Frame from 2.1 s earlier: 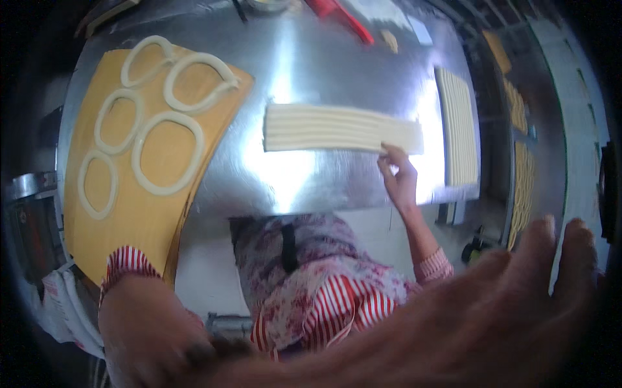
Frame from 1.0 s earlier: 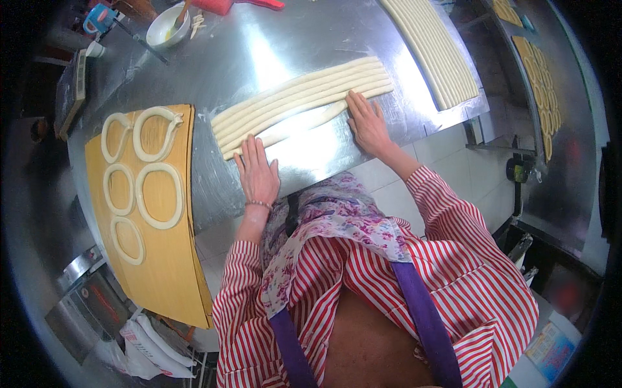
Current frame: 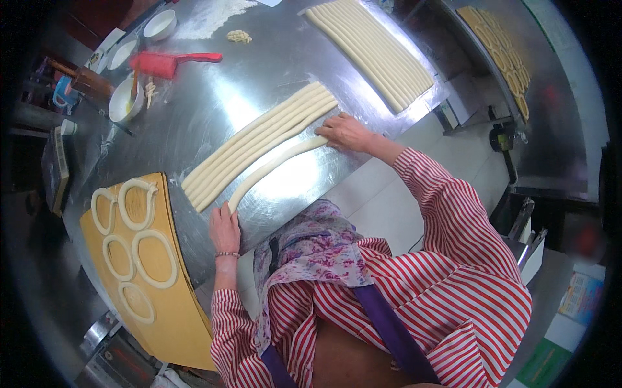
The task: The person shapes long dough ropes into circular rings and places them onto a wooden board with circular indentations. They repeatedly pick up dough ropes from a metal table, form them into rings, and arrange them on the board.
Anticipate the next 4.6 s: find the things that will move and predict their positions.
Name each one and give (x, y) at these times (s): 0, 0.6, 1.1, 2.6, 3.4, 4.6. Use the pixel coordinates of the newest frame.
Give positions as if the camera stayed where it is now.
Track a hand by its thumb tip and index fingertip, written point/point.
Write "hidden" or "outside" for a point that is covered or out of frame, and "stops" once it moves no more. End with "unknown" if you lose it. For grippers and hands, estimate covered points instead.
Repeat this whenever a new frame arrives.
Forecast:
long dough rope: (273, 162) (220, 235) (160, 358) (174, 358) stops
left hand: (235, 215)/(227, 204) (183, 292)/(176, 283) (170, 383)/(164, 381) (177, 349)/(173, 346) (196, 385)/(190, 384) (209, 385)/(203, 386)
right hand: (330, 144)/(320, 133) (272, 178)/(263, 176) (153, 346)/(148, 347) (180, 340)/(172, 336) (170, 357)/(165, 355) (171, 360)/(167, 359)

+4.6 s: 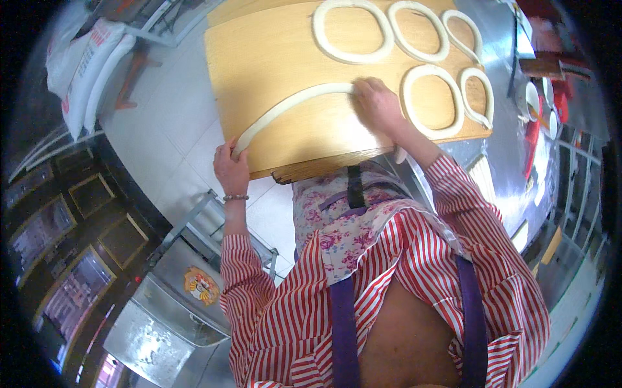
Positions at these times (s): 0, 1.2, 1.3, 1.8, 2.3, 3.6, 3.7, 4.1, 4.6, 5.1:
long dough rope: (316, 90) (377, 56) (377, 61) (390, 63) (391, 62) (393, 59) (395, 60) (428, 62) (493, 116) (491, 124)
left hand: (247, 153)/(235, 139) (349, 73)/(340, 60) (351, 90)/(346, 75) (376, 134)/(384, 124) (355, 83)/(353, 68) (383, 136)/(390, 123) (386, 134)/(393, 122) (420, 124)/(421, 116) (465, 153)/(458, 151) (471, 169)/(466, 161)
right hand: (357, 99)/(357, 89) (405, 78)/(409, 69) (405, 98)/(405, 84) (418, 129)/(410, 116) (402, 113)/(414, 121) (413, 128)/(405, 115) (412, 129)/(405, 114) (427, 128)/(424, 114) (479, 170)/(480, 150) (471, 174)/(472, 169)

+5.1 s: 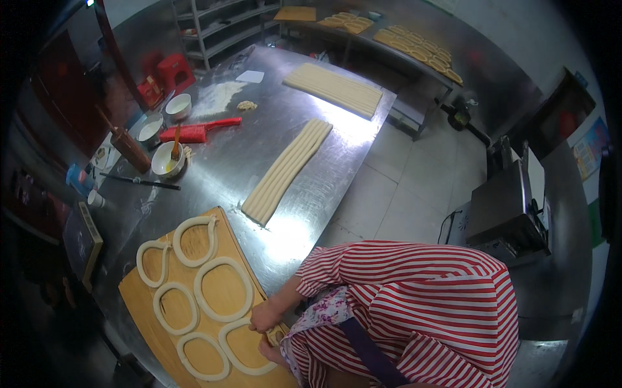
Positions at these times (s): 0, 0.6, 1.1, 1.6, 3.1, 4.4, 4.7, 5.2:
long dough rope: (225, 331) (217, 341) (226, 371) (234, 377) (243, 385) stops
left hand: (266, 331)/(262, 331) (263, 337)/(258, 339) (270, 361)/(262, 364) (274, 373)/(267, 375) (278, 377)/(274, 378) stops
right hand: (270, 329)/(266, 326) (258, 335)/(253, 335) (261, 360)/(258, 360) (269, 368)/(263, 369) (277, 374)/(270, 376) (273, 373)/(269, 374) (275, 371)/(272, 374) (279, 373)/(275, 375)

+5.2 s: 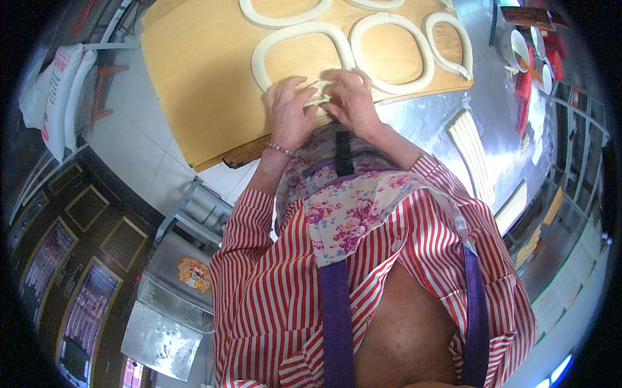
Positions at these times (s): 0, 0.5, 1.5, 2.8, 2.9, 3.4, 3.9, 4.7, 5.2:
long dough rope: (299, 28) (303, 25) (307, 24) (298, 26) (298, 31) (307, 25) (303, 24) (316, 25) (358, 34)
left hand: (314, 104)/(314, 91) (315, 91)/(316, 67) (332, 94)/(333, 83) (263, 108)/(264, 96) (258, 87)/(255, 76) (276, 48)/(260, 28) (271, 44)/(255, 25) (275, 41)/(271, 13) (462, 150)/(470, 125)
right hand: (331, 104)/(330, 96) (331, 103)/(330, 95) (368, 77)/(366, 67) (372, 97)/(368, 79) (360, 83)/(358, 65) (338, 70)/(331, 48) (335, 51)/(331, 33) (341, 32)/(343, 2) (485, 168)/(497, 154)

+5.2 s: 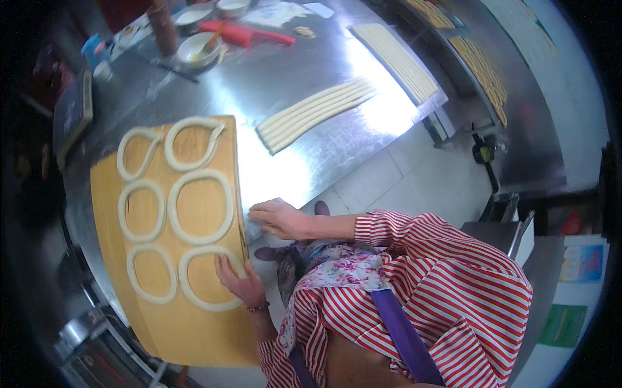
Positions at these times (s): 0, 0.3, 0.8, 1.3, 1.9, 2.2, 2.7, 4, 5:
long dough rope: (190, 257) (193, 270) stops
left hand: (248, 260)/(226, 254) (379, 159)/(366, 146) (434, 84)/(426, 70) (441, 59)/(435, 49) (450, 46)/(446, 39) (441, 44)/(437, 37) (416, 34)/(419, 30) (418, 66)/(414, 55) (364, 120)/(353, 107)
right hand: (267, 229)/(252, 215) (401, 143)/(395, 134) (449, 96)/(447, 97) (458, 71)/(457, 69) (458, 50)/(457, 50) (454, 51)/(452, 49) (440, 58)/(437, 51) (441, 69)/(436, 62) (400, 91)/(398, 84)

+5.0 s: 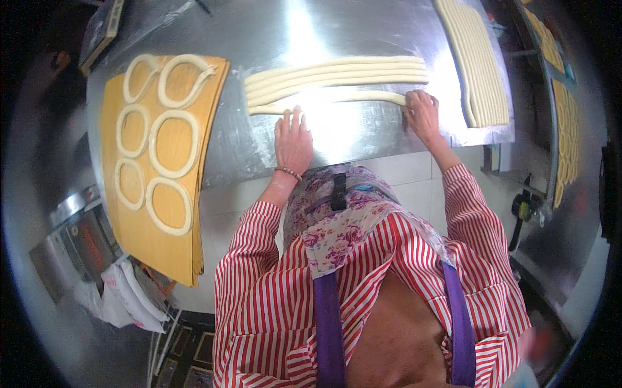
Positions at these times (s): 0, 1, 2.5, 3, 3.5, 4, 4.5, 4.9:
long dough rope: (335, 96) (341, 114) (127, 209) stops
left hand: (308, 131)/(301, 110) (256, 170)/(247, 165) (110, 263)/(109, 263) (117, 276)/(114, 272) (119, 268)/(117, 266) (115, 266)/(114, 263) (119, 264)/(118, 263) (120, 263)/(118, 262)
right hand: (406, 107)/(407, 96) (402, 129)/(397, 119) (105, 250)/(104, 247) (112, 260)/(110, 260) (117, 265)/(115, 263) stops

